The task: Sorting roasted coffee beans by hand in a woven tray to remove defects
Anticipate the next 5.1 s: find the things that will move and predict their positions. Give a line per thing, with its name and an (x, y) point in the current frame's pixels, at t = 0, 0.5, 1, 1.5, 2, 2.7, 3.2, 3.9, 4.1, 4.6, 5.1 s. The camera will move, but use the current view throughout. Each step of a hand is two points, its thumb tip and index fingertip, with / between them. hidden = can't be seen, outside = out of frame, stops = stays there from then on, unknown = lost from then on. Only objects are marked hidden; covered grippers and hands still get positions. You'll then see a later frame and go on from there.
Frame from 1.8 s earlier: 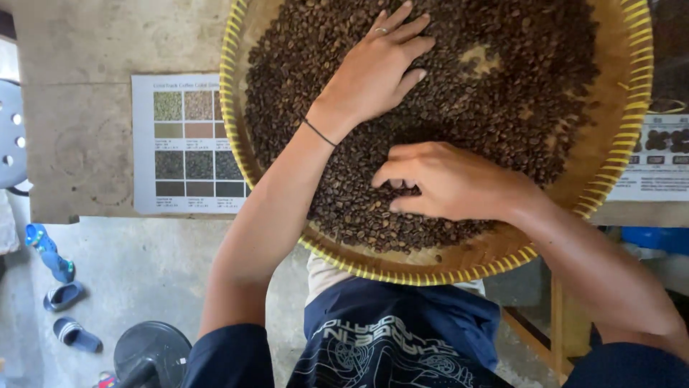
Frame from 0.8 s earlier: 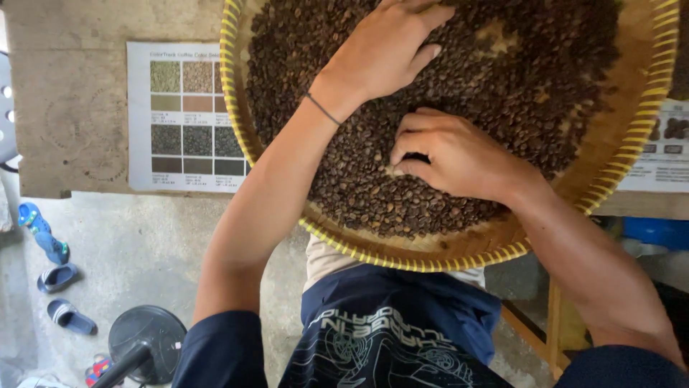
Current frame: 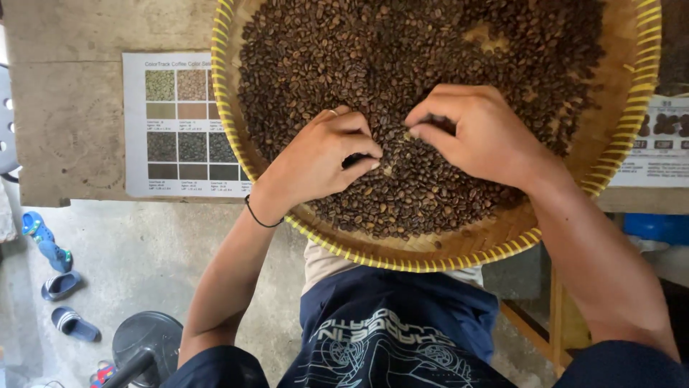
left hand: (379, 164)/(378, 160) (362, 131)/(362, 131) (365, 168)/(369, 170) (371, 194)/(369, 194) (377, 183)/(375, 181) (396, 101)/(402, 102) (413, 96)/(417, 98) (405, 100)/(412, 93) (444, 115)/(447, 109) (454, 136)/(455, 120) (440, 165)/(437, 163)
right hand: (414, 130)/(408, 122) (385, 178)/(385, 176) (408, 142)/(403, 140) (429, 155)/(414, 147) (415, 152)/(412, 148) (433, 138)/(424, 134) (422, 143)/(416, 134) (433, 135)/(431, 129) (464, 98)/(459, 95) (455, 85)/(463, 126) (462, 163)/(448, 163)

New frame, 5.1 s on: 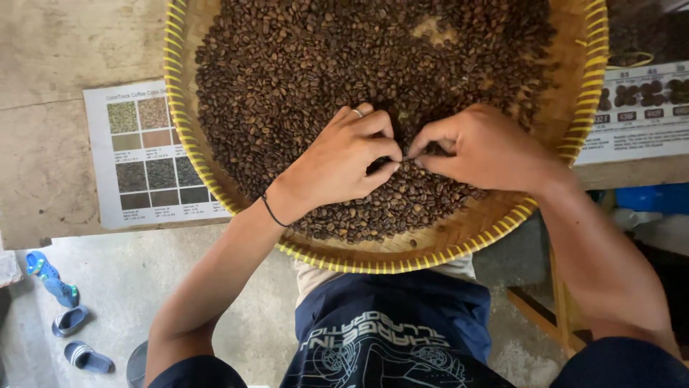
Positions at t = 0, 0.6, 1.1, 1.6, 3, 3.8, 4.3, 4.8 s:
left hand: (399, 164)/(396, 162) (398, 168)/(398, 166) (404, 169)/(405, 167) (414, 145)/(414, 142) (419, 139)/(418, 132) (414, 190)/(409, 183) (408, 184)/(403, 179) (428, 179)/(430, 170)
right hand: (420, 160)/(408, 162) (419, 160)/(415, 149) (428, 153)/(425, 150) (438, 128)/(420, 132) (434, 125)/(427, 128) (439, 179)/(434, 175) (441, 184)/(439, 175) (451, 152)/(448, 157)

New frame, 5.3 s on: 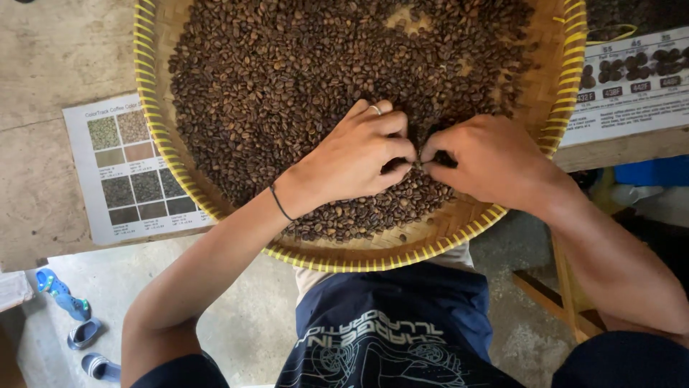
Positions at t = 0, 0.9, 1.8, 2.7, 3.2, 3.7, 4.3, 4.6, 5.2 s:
small bunch of defective coffee beans: hidden (417, 114) hidden hidden (454, 136) hidden hidden hidden (410, 126)
left hand: (408, 167)/(406, 162) (388, 109)/(379, 105) (394, 170)/(396, 163) (378, 168)/(383, 161) (385, 170)/(389, 165) (383, 156)/(384, 153) (381, 142)/(385, 138) (379, 140)/(381, 137) (376, 121)/(376, 116)
right hand: (428, 161)/(422, 160) (398, 91)/(397, 95) (409, 145)/(407, 163) (421, 159)/(408, 159) (433, 126)/(421, 134) (425, 174)/(410, 170) (414, 188)/(395, 181) (405, 199)/(386, 188) (387, 109)/(387, 111)

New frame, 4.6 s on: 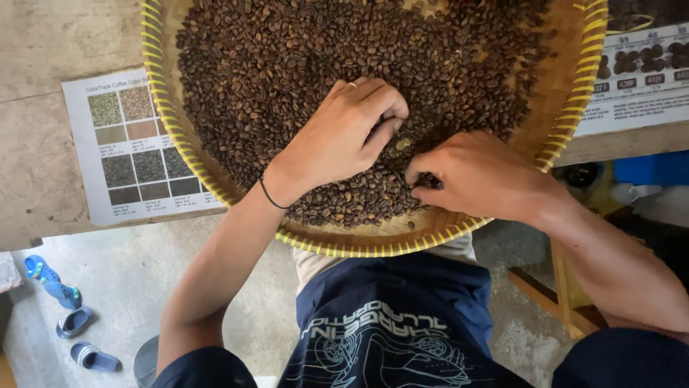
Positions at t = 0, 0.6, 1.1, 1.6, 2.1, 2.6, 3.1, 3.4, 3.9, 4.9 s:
small bunch of defective coffee beans: hidden (432, 107) (418, 119) (429, 123) (440, 127) (452, 131) (429, 126) hidden hidden hidden
left hand: (397, 122)/(399, 119) (399, 99)/(400, 94) (408, 107)/(399, 108) (392, 180)/(399, 176) (391, 143)/(388, 141) (402, 122)/(404, 116) (386, 103)/(383, 103) (342, 69)/(343, 75) (337, 74)/(335, 78) (342, 78)/(340, 83)
right hand: (418, 186)/(399, 175) (408, 89)/(410, 90) (399, 96)/(400, 114) (410, 132)/(409, 153) (403, 185)/(391, 175) (432, 116)/(426, 119) (393, 103)/(422, 123) (350, 190)/(341, 184) (349, 155)/(352, 167) (389, 145)/(381, 153)

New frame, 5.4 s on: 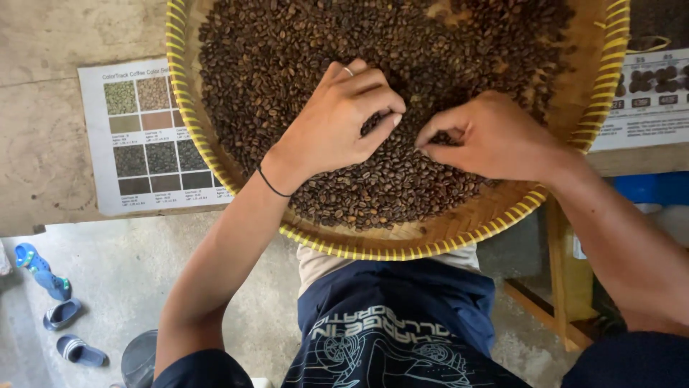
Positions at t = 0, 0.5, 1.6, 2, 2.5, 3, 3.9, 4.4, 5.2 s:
left hand: (400, 114)/(397, 115) (403, 111)/(400, 113) (425, 100)/(439, 54) (430, 115)/(439, 55) (429, 105)/(439, 45) (391, 79)/(403, 37) outside outside (429, 3)/outside
right hand: (426, 151)/(416, 149) (426, 149)/(418, 146) (438, 111)/(471, 146) outside outside outside (347, 90)/(338, 71) outside (476, 7)/outside

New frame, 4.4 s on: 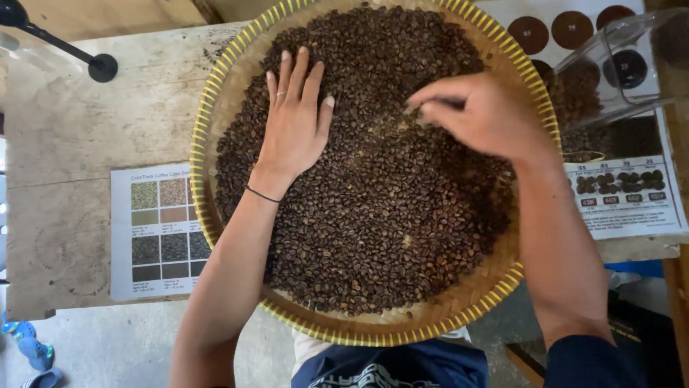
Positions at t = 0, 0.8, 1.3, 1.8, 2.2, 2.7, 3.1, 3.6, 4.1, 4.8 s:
left hand: (329, 97)/(323, 64) (404, 135)/(420, 121) (425, 137)/(425, 133) (374, 87)/(381, 89) (350, 83)/(361, 94) (355, 105)/(364, 100) (361, 105)/(370, 101) (384, 120)/(396, 114) (376, 116)/(384, 121) (355, 121)/(371, 121)
right hand: (426, 104)/(410, 106) (443, 133)/(438, 121) (453, 116)/(452, 116) (451, 92)/(432, 102) (407, 122)/(405, 119) (404, 125)/(403, 121) (427, 87)/(432, 87) (420, 107)/(413, 106) (398, 119)/(392, 115) (421, 87)/(417, 90)

